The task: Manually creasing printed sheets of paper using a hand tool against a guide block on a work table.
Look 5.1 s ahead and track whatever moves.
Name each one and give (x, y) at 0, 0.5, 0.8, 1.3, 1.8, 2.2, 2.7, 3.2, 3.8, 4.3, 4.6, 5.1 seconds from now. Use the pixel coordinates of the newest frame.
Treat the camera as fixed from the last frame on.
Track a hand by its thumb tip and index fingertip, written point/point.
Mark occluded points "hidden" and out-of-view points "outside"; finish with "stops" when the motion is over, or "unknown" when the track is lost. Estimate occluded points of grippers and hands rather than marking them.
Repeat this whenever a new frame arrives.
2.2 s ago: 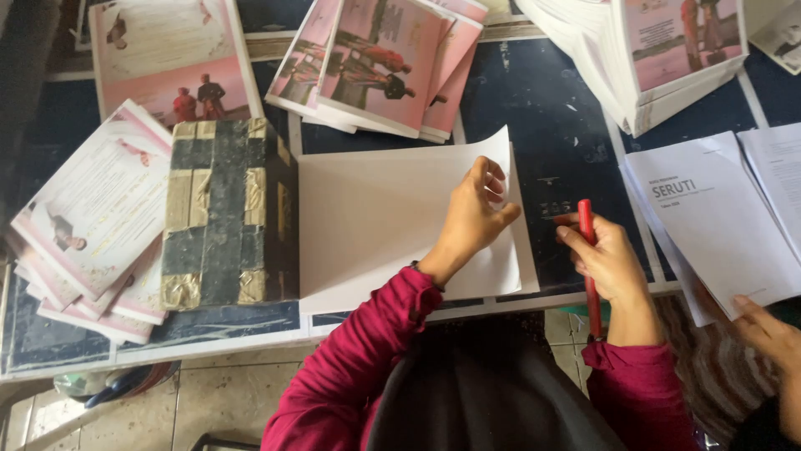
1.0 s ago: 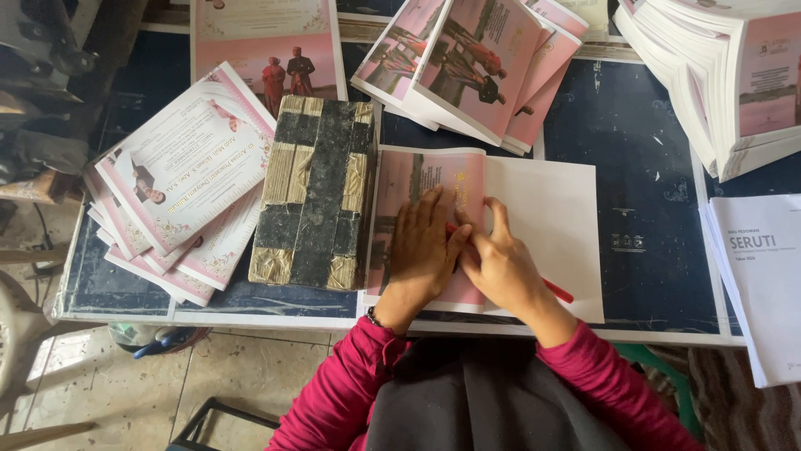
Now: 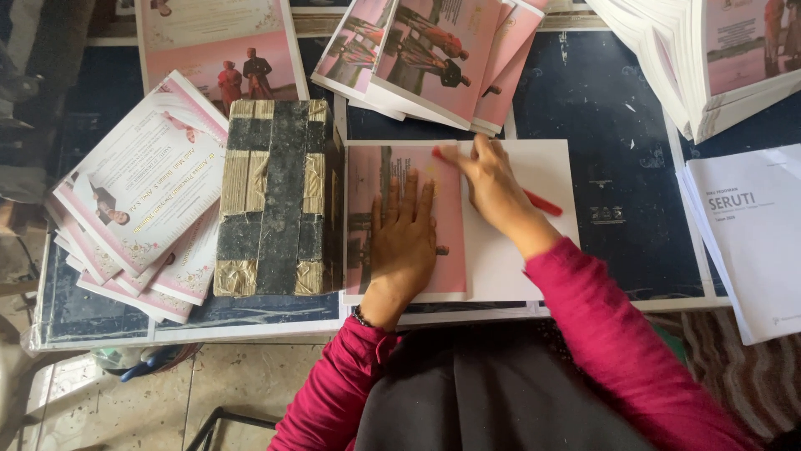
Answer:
red marker pen: (498, 183) (512, 274) (486, 276) (564, 131) (635, 289) (634, 286) (503, 256) (486, 254) (525, 297) (506, 181) (530, 301) (495, 279)
pink printed invitation sheet: (404, 222) (407, 223) (408, 216) (419, 56) (367, 60) stops
pink printed invitation sheet: hidden hidden hidden (469, 225) (461, 225) (465, 225) (417, 215) (405, 222) (404, 222) (402, 221) (404, 223) (410, 208)
left hand: (434, 221)/(431, 183) (435, 222)/(428, 187) (415, 219)/(419, 195) (483, 224)/(473, 220) (578, 236)/(576, 214) (583, 224)/(575, 194) (376, 231)/(378, 196) (420, 209)/(418, 184) (443, 225)/(439, 186) (433, 227)/(433, 187) (434, 227)/(432, 190) (407, 224)/(413, 201)
right hand: (472, 169)/(446, 158) (492, 274)/(478, 258) (453, 244)/(455, 246) (526, 90)/(521, 90) (620, 243)/(612, 235) (617, 240)/(611, 235) (441, 248)/(447, 193) (424, 254)/(425, 205) (481, 295)/(456, 287) (464, 166)/(446, 157) (494, 299)/(457, 291) (461, 247)/(464, 247)

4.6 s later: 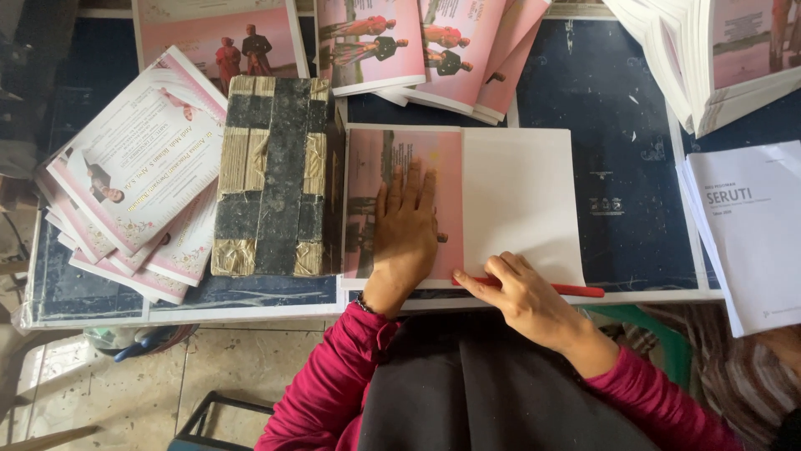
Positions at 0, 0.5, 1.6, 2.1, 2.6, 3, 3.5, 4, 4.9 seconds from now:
red marker pen: (528, 286) (493, 263) (623, 278) (622, 275) (623, 274) (623, 274) (621, 274) (622, 273) (491, 240)
pink printed invitation sheet: (403, 207) (409, 192) (423, 27) stops
pink printed invitation sheet: hidden hidden (458, 209) (457, 208) (457, 208) (455, 207) (457, 208) (458, 207) (409, 203)
left hand: (434, 210)/(433, 173) (407, 205)/(414, 181) (574, 220)/(574, 195) (581, 223)/(577, 189) (580, 219)/(579, 185) (581, 218)/(581, 184) (581, 217)/(581, 211) (581, 219)/(581, 207) (379, 227)/(374, 199)
right hand: (492, 283)/(456, 275) (461, 231)/(463, 231) (602, 226)/(599, 221) (604, 224)/(601, 221) (607, 224)/(603, 221) (607, 223)/(602, 221) (607, 224)/(603, 222) (609, 223)/(604, 221) (423, 234)/(430, 186)

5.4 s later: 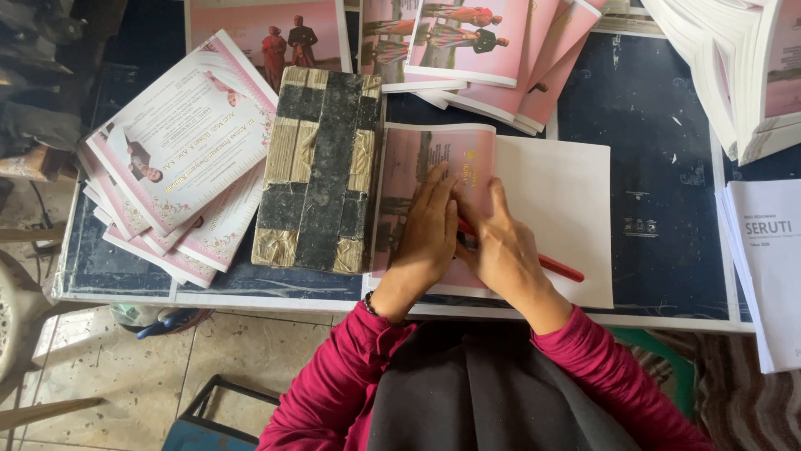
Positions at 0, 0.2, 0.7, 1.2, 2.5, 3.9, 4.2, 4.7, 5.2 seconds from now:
red marker pen: (516, 249) (520, 248) (550, 281) (558, 242) (780, 214) (518, 234) (495, 231) (500, 235) (556, 274)
pink printed invitation sheet: (436, 210) (431, 208) (431, 208) (431, 209) (411, 22) stops
pink printed invitation sheet: hidden hidden hidden hidden (500, 217) (462, 207) (441, 205) (434, 208) (431, 208)
left hand: (451, 202)/(458, 177) (474, 212)/(460, 176) (472, 216)/(474, 175) (465, 216)/(462, 178) (571, 217)/(562, 217) (415, 217)/(430, 190) (408, 224)/(416, 185) (443, 195)/(442, 169) (483, 213)/(480, 171)
right hand: (448, 241)/(456, 188) (463, 231)/(461, 199) (504, 278)/(481, 266) (489, 216)/(489, 211) (793, 169)/(773, 162) (481, 225)/(485, 179) (440, 228)/(446, 185) (447, 231)/(442, 203) (523, 266)/(491, 244)

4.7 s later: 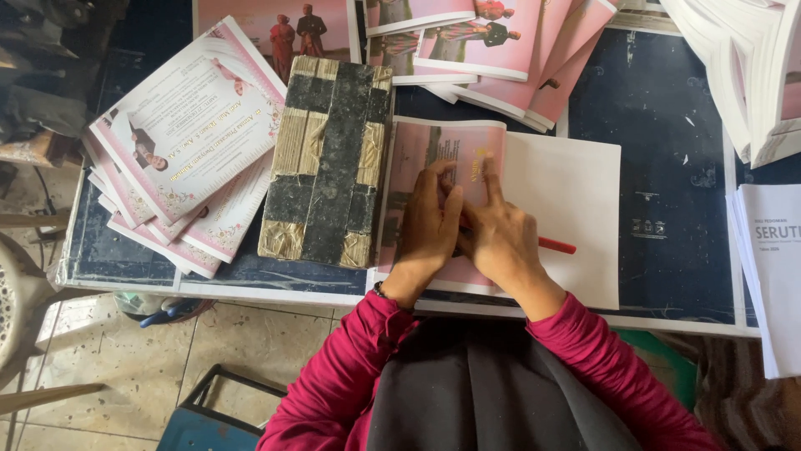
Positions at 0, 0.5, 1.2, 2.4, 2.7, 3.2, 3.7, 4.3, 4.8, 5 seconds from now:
red marker pen: (509, 233) (566, 273) (549, 167) (555, 234) (656, 126) (729, 308) (689, 281) (736, 315) (726, 315) (722, 313)
pink printed invitation sheet: (442, 204) (438, 204) (436, 205) (465, 156) (473, 40) (482, 45) stops
pink printed invitation sheet: hidden hidden hidden hidden (512, 219) (495, 216) stops
left hand: (453, 190)/(453, 164) (493, 210)/(491, 167) (473, 209)/(475, 166) (454, 213)/(471, 194) (543, 222)/(542, 217) (617, 232)/(607, 213) (635, 232)/(628, 195) (612, 232)/(617, 201) (612, 231)/(618, 206) (615, 231)/(620, 208)
right hand: (456, 227)/(452, 199) (532, 265)/(500, 242) (522, 149)/(501, 129) (529, 199)/(536, 208) (646, 44)/(627, 62) (708, 268)/(690, 254) (661, 241)/(651, 229) (717, 272)/(704, 254) (710, 274)/(695, 257) (705, 273)/(690, 257)

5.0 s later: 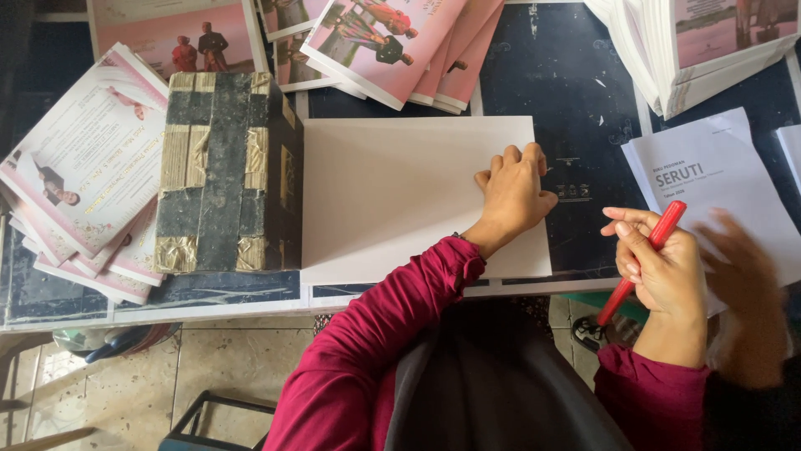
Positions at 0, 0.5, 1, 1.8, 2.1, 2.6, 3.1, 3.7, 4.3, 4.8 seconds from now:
red marker pen: (641, 263) (637, 262) (639, 264) (441, 217) (429, 223) (474, 216) (473, 196) (477, 279) (490, 190) (613, 186)
pink printed invitation sheet: (423, 199) (424, 199) (426, 198) (381, 192) (372, 201) (368, 199) (372, 200) (372, 201) (412, 109) (306, 3)
left hand: (539, 198)/(539, 174) (546, 197)/(551, 178) (548, 200)/(549, 193) (328, 208)/(329, 183) (361, 200)/(357, 167) (413, 208)/(388, 158) (392, 200)/(382, 161) (402, 210)/(385, 165) (342, 219)/(351, 197) (519, 194)/(512, 196)
right hand: (620, 226)/(607, 212) (615, 225)/(603, 211) (619, 227)/(605, 214) (389, 213)/(388, 163) (371, 223)/(373, 181) (444, 197)/(428, 168) (430, 190)/(413, 185) (437, 282)/(410, 275) (452, 154)/(453, 165) (585, 139)/(573, 128)

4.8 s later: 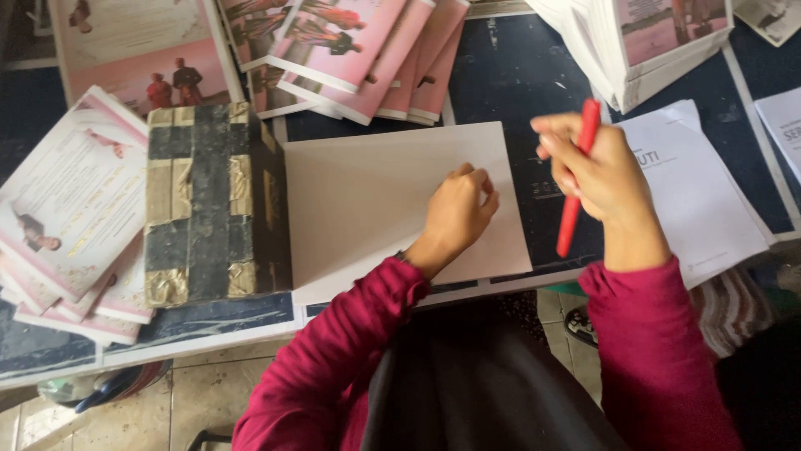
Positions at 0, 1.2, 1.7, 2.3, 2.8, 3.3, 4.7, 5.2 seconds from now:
red marker pen: (577, 178) (426, 226) (417, 238) (462, 273) (439, 191) (435, 258) (618, 257) (574, 242)
pink printed invitation sheet: (403, 210) (353, 208) (353, 214) (349, 216) (355, 212) (354, 215) (346, 54) (346, 54)
left hand: (494, 194)/(487, 197) (312, 227)/(312, 189) (357, 224)/(350, 177) (376, 214)/(365, 179) (371, 213)/(360, 177) (351, 213)/(360, 195) (511, 200)/(500, 182) (491, 189)/(490, 167)
right hand: (546, 137)/(534, 128) (376, 218)/(373, 177) (369, 234)/(365, 192) (433, 278)/(399, 272) (397, 190)/(381, 184) (398, 230)/(407, 226) (594, 219)/(575, 210) (543, 209)/(531, 199)

